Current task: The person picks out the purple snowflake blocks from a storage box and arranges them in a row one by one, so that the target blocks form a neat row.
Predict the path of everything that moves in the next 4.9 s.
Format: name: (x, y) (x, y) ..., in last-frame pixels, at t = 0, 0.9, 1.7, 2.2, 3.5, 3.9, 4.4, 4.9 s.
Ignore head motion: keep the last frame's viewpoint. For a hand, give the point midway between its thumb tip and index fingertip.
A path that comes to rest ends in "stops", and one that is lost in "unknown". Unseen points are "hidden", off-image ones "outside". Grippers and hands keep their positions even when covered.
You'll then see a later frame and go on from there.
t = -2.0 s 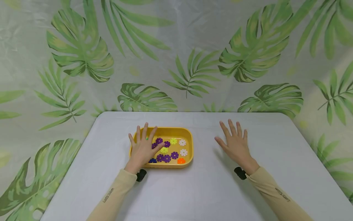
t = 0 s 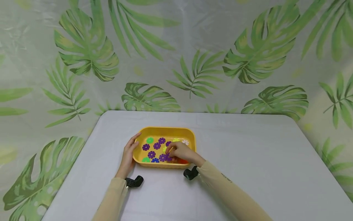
purple snowflake block: (169, 158) (205, 145) (205, 148) stops
purple snowflake block: (177, 155) (177, 155) (177, 155) (177, 155) (203, 139) (215, 148) stops
right hand: (171, 154) (209, 141) (191, 135) (175, 147) (206, 135) (218, 144) (207, 137) (171, 147)

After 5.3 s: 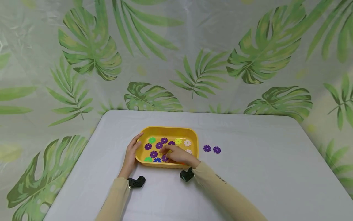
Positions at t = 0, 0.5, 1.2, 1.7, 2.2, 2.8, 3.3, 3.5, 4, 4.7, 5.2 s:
purple snowflake block: (165, 158) (168, 156) (217, 141) (228, 151) stops
purple snowflake block: (172, 144) (172, 144) (172, 144) (172, 144) (172, 144) (172, 144) (172, 145) (172, 147) (171, 149) (177, 142) (222, 138)
right hand: (166, 154) (169, 153) (219, 138) (231, 147) (207, 134) (173, 135) (171, 143) (172, 144) (173, 145) (178, 139) (223, 135)

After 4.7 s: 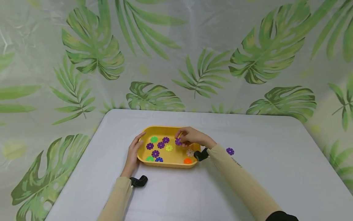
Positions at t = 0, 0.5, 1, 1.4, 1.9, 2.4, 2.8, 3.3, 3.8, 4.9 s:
purple snowflake block: (179, 142) (225, 139) (241, 152) stops
purple snowflake block: (161, 145) (161, 145) (161, 145) (161, 145) (161, 145) (161, 145) (161, 146) (170, 140) (211, 136) (253, 154)
right hand: (180, 139) (225, 135) (242, 148) (239, 142) (195, 131) (162, 141) (161, 142) (172, 135) (212, 132) (242, 140)

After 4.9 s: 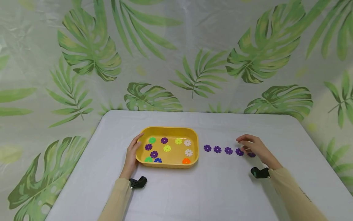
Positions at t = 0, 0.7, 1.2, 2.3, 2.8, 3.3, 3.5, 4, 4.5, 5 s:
purple snowflake block: (154, 155) (154, 155) (153, 154) (176, 143) (224, 143) (259, 152) (263, 153) stops
right hand: (240, 140) (172, 139) (155, 148) (179, 139) (226, 139) (261, 147) (265, 149) (246, 139) (193, 129) (167, 137)

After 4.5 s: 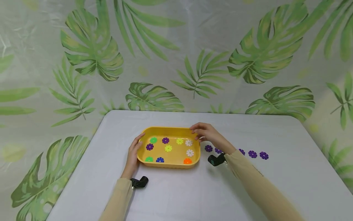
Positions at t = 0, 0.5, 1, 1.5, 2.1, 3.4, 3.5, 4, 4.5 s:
purple snowflake block: (165, 141) (165, 141) (166, 142) (171, 143) (189, 133) (274, 156) stops
right hand: (195, 130) (168, 137) (167, 141) (171, 142) (189, 132) (275, 152) (275, 153) (247, 141) (191, 133)

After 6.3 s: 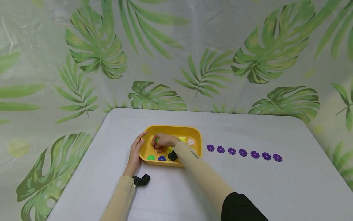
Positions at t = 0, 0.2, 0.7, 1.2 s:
purple snowflake block: (156, 147) (159, 142) (198, 134) (244, 142)
right hand: (156, 145) (160, 141) (198, 131) (245, 137)

